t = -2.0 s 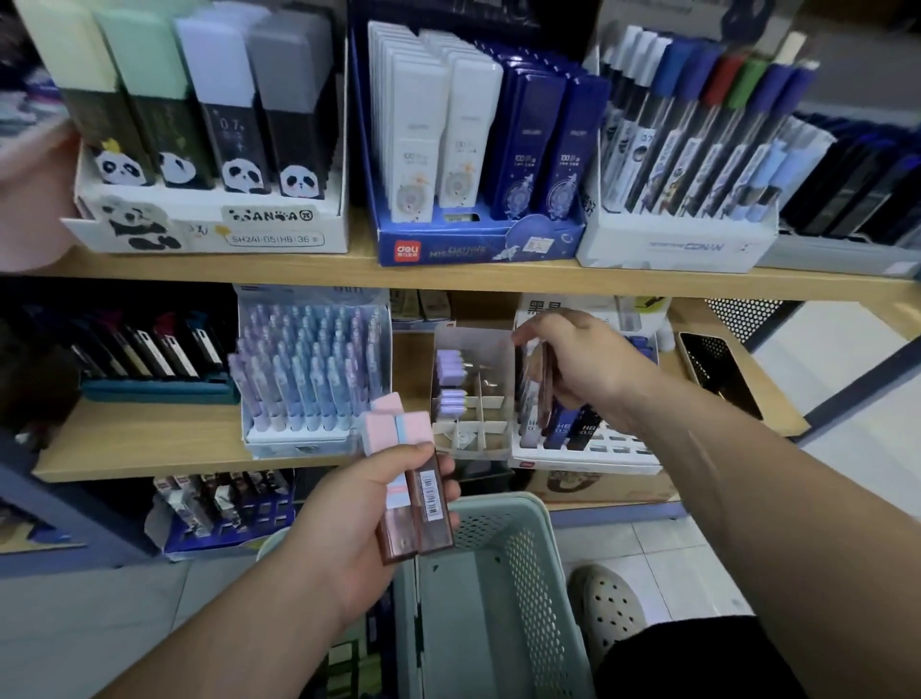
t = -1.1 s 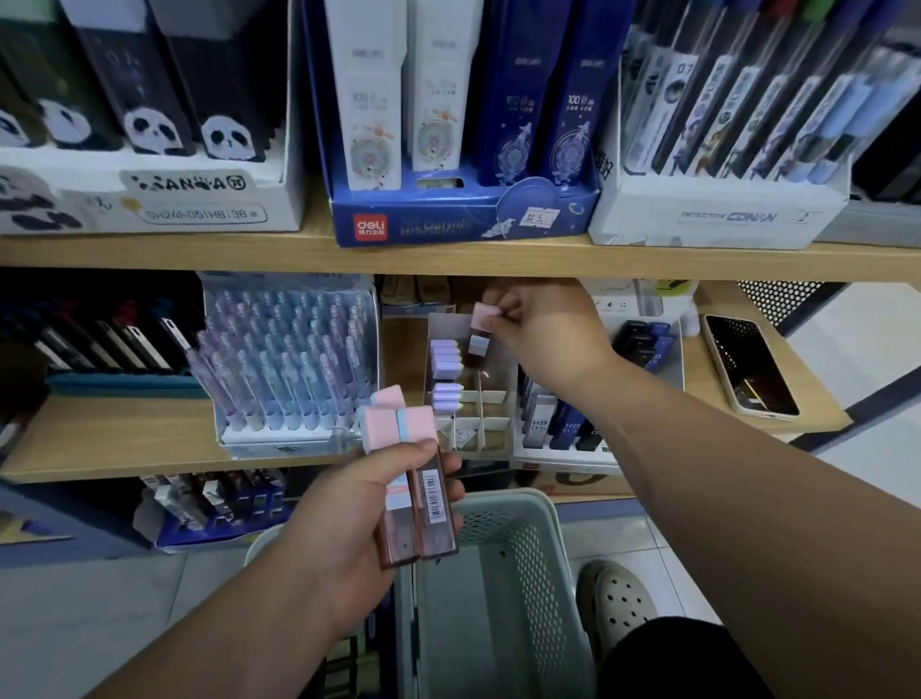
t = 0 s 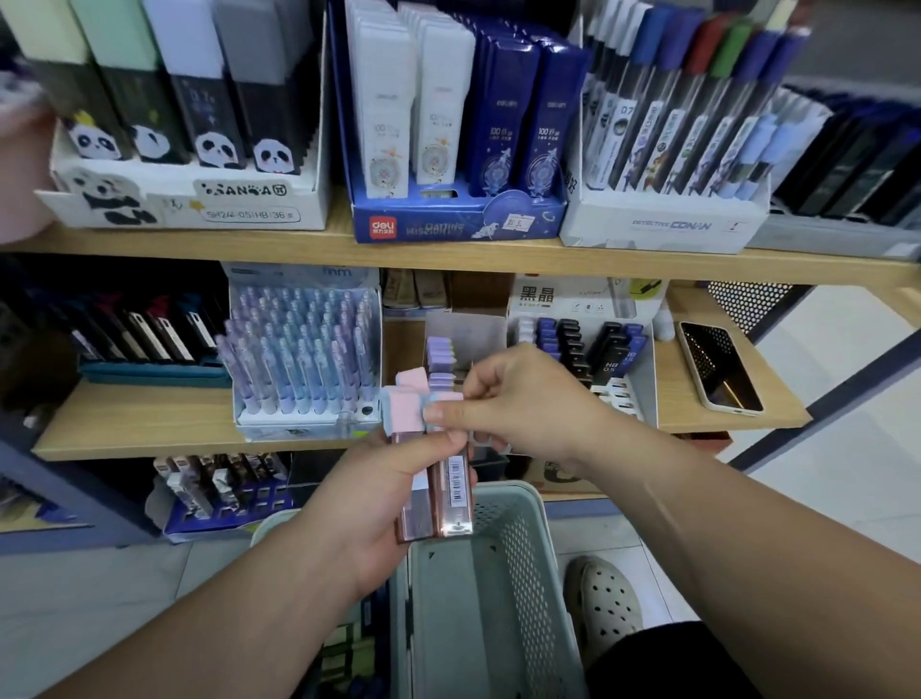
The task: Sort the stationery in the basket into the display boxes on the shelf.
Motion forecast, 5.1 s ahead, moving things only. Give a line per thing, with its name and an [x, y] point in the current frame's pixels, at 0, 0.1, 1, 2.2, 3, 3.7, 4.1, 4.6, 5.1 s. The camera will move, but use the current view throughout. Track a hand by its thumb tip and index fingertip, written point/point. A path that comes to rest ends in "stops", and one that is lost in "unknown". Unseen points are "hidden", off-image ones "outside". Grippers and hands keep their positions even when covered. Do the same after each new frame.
bunch of pink-capped lead cases: [417, 464] [419, 466] [405, 456] [396, 451] [418, 450] [414, 449] [399, 448] [397, 451] [408, 444]
pink-capped lead case: [452, 466] [462, 465] [511, 340] [466, 373] hidden hidden [465, 369] stops
pink-capped lead case: hidden hidden [427, 462] [416, 450] [455, 426] [474, 383] [498, 323] [472, 356] [466, 360]
pink-capped lead case: hidden hidden hidden hidden hidden hidden [403, 453] [402, 454] [419, 444]
left hand: [468, 440]/[472, 418] [473, 444]/[478, 420] [438, 430]/[444, 423] [408, 425]/[434, 415] [446, 426]/[467, 411] [450, 416]/[447, 410] [417, 417]/[433, 418] [393, 415]/[431, 415] [409, 405]/[442, 413]
right hand: [423, 415]/[464, 424] [438, 412]/[470, 423] [530, 324]/[517, 326] [470, 367]/[461, 364] [455, 374]/[458, 366] [484, 347]/[481, 330] [514, 305]/[506, 303] [475, 351]/[464, 346] [488, 331]/[472, 333]

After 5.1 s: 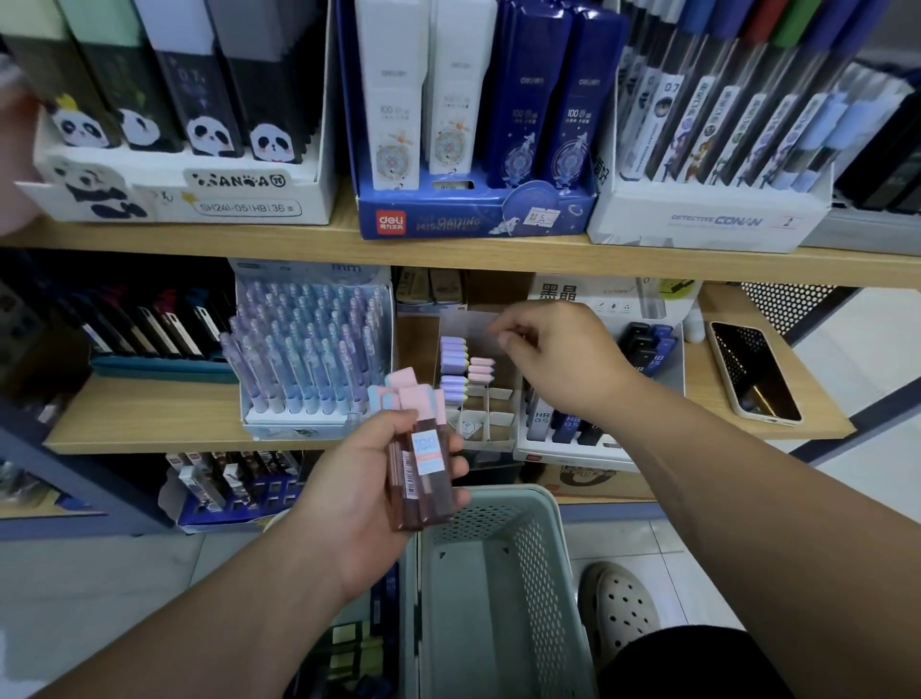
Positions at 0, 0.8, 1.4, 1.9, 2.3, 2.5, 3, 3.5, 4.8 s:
bunch of pink-capped lead cases: [417, 453] [404, 454] [393, 454] [389, 451] [386, 448] [389, 452] [402, 435] [401, 417] [405, 432]
pink-capped lead case: [429, 453] [494, 359] [496, 338] [482, 353] hidden hidden hidden hidden hidden
small divided display box: [478, 383] [478, 383] [478, 383] [478, 383] [474, 384] [473, 382] [457, 389] stops
left hand: [419, 411]/[454, 419] [410, 412]/[443, 418] [390, 408]/[432, 412] [384, 404]/[424, 407] [383, 399]/[420, 402] [388, 402]/[422, 408] [424, 422]/[430, 401] [419, 410]/[420, 381] [407, 404]/[433, 403]
right hand: [505, 332]/[488, 334] [526, 316]/[519, 313] [504, 320]/[499, 320] [477, 400]/[481, 338] [475, 342]/[476, 309] [473, 339]/[479, 314] [453, 353]/[457, 322] [486, 346]/[460, 329] [480, 331]/[477, 345]

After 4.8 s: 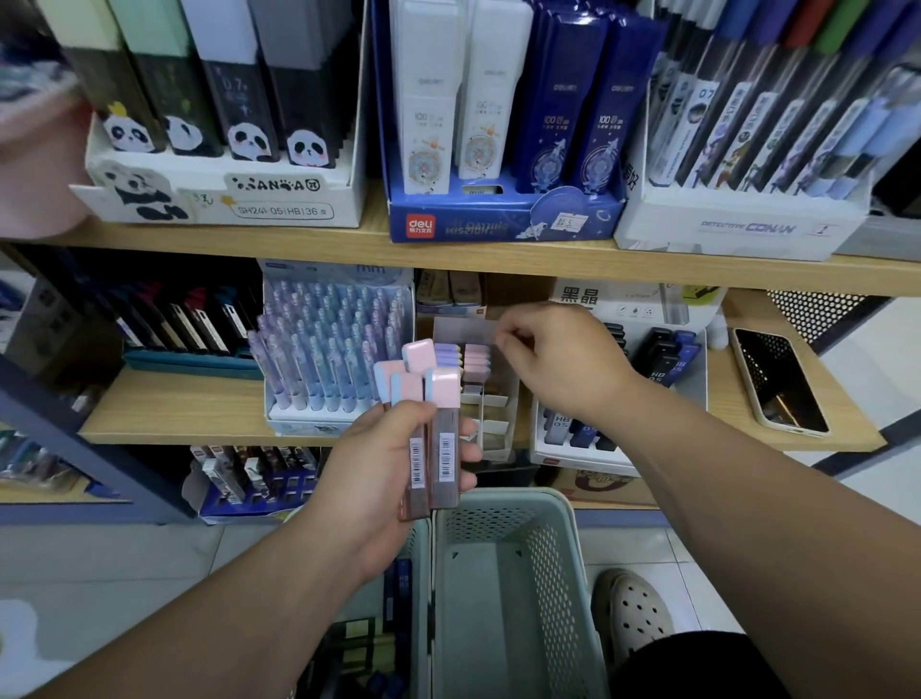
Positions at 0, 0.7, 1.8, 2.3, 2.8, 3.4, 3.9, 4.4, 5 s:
bunch of pink-capped lead cases: [426, 432] [389, 456] [389, 452] [390, 453] [392, 453] [414, 430] [420, 439] [425, 460] [397, 463]
pink-capped lead case: [445, 437] [496, 417] [484, 356] [477, 363] [478, 362] [474, 366] hidden hidden hidden
pink-capped lead case: hidden hidden hidden hidden hidden [418, 403] [430, 414] [480, 420] [488, 366]
left hand: [429, 405]/[454, 404] [419, 425]/[423, 422] [421, 420]/[423, 420] [419, 424]/[423, 419] [425, 423]/[428, 420] [440, 405]/[447, 386] [451, 415]/[462, 406] [465, 428]/[473, 421] [405, 419]/[428, 427]
right hand: [501, 333]/[497, 347] [527, 372]/[518, 383] [502, 331]/[485, 312] [494, 342]/[489, 347] [490, 351]/[488, 354] [488, 355]/[476, 350] [458, 342]/[458, 357] [494, 366]/[489, 368] [498, 351]/[499, 338]

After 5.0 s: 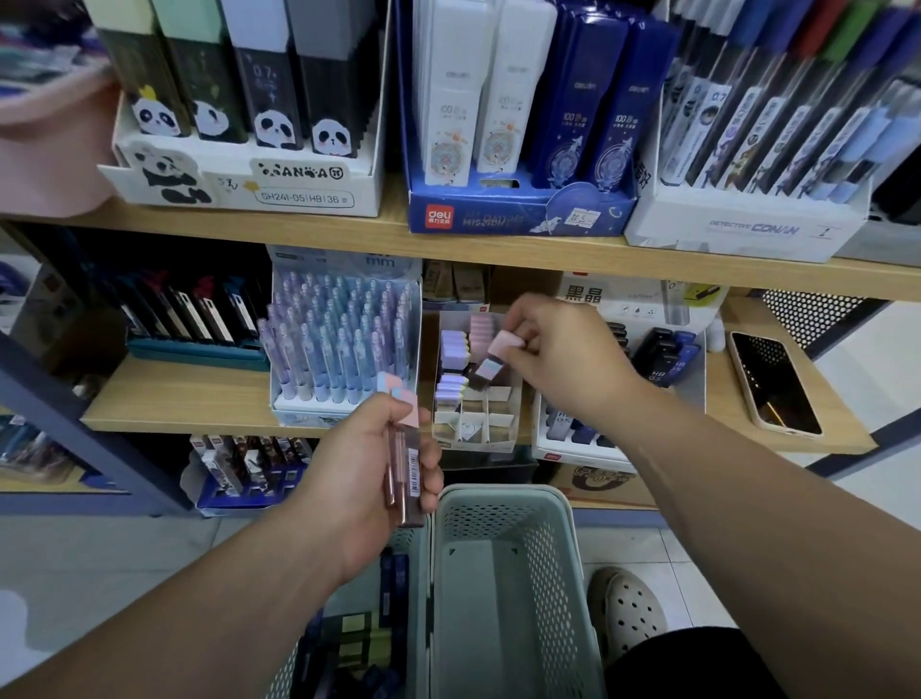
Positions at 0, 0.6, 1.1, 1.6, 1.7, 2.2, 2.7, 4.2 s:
bunch of pink-capped lead cases: [404, 453] [407, 446] [422, 417] [402, 442] [403, 443] [409, 441] [471, 408] hidden
pink-capped lead case: hidden [412, 447] [458, 451] [487, 373] [484, 372] [479, 373] hidden hidden
left hand: [414, 409]/[435, 418] [412, 400]/[453, 412] [470, 414]/[467, 416] [403, 391]/[436, 422] [400, 392]/[435, 416] [402, 405]/[438, 421] [476, 411]/[475, 408] [412, 397]/[426, 378]
right hand: [504, 346]/[505, 333] [501, 353]/[496, 345] [478, 398]/[476, 392] [499, 347]/[501, 340] [489, 352]/[490, 347] [486, 357]/[495, 353] [473, 394]/[477, 383] [503, 390]/[510, 392]

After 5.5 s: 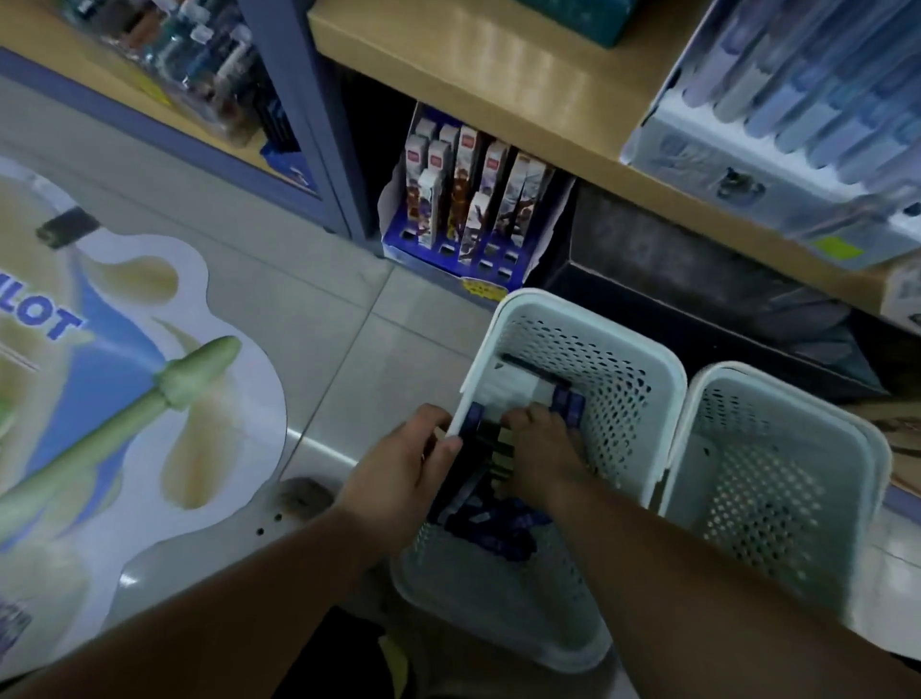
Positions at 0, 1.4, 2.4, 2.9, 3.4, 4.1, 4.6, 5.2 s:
bunch of green-capped lead cases: [502, 450] [502, 428] [492, 453] [489, 452] [564, 457] hidden hidden hidden
purple-capped lead case: hidden hidden hidden hidden [528, 427] outside outside outside
left hand: [456, 435]/[452, 436] [455, 435]/[455, 429] [454, 435]/[454, 431] [453, 436]/[453, 429] [459, 437]/[447, 428] outside outside outside
right hand: [500, 496]/[504, 422] [499, 447]/[525, 413] [487, 480]/[509, 439] [492, 473]/[506, 453] [507, 446]/[531, 448] outside outside outside

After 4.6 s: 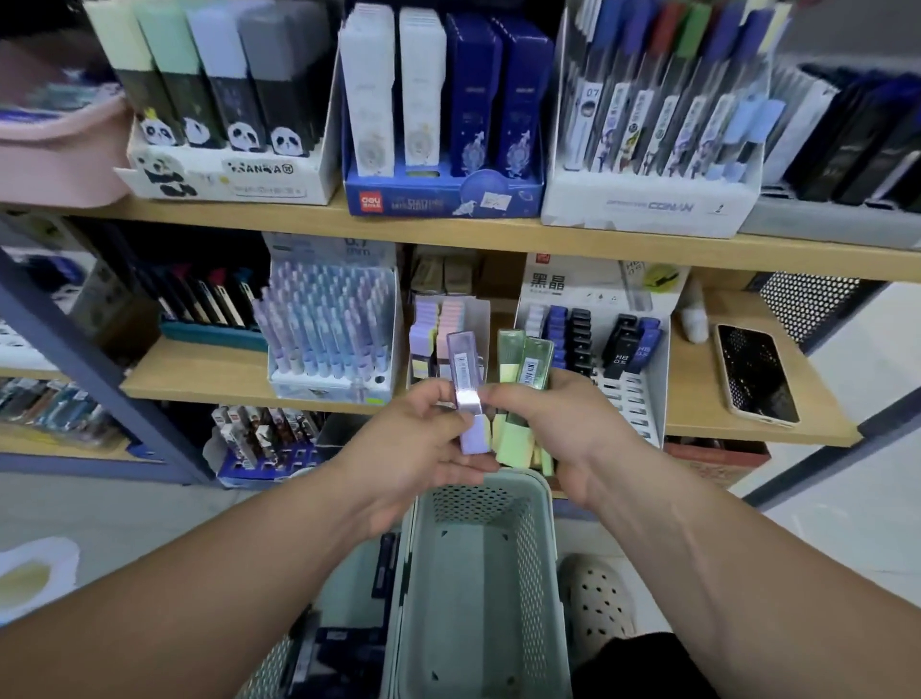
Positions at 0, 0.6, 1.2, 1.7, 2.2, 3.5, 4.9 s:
bunch of green-capped lead cases: [522, 401] [525, 376] [520, 364] [533, 362] [515, 384] [526, 366] [597, 369]
purple-capped lead case: [468, 392] [448, 371] [397, 342] [419, 350] [419, 348] hidden hidden
green-capped lead case: hidden hidden hidden hidden hidden [447, 359] [473, 316]
left hand: [470, 414]/[480, 411] [445, 414]/[459, 372] [394, 332]/[393, 326] [405, 358]/[414, 341] [409, 357]/[419, 326] [415, 346]/[409, 347] [467, 292]/[473, 275]
right hand: [471, 394]/[488, 388] [487, 371]/[493, 365] [478, 355]/[490, 351] [493, 352]/[502, 348] [471, 370]/[476, 374] [481, 357]/[488, 359] [549, 364]/[562, 349]

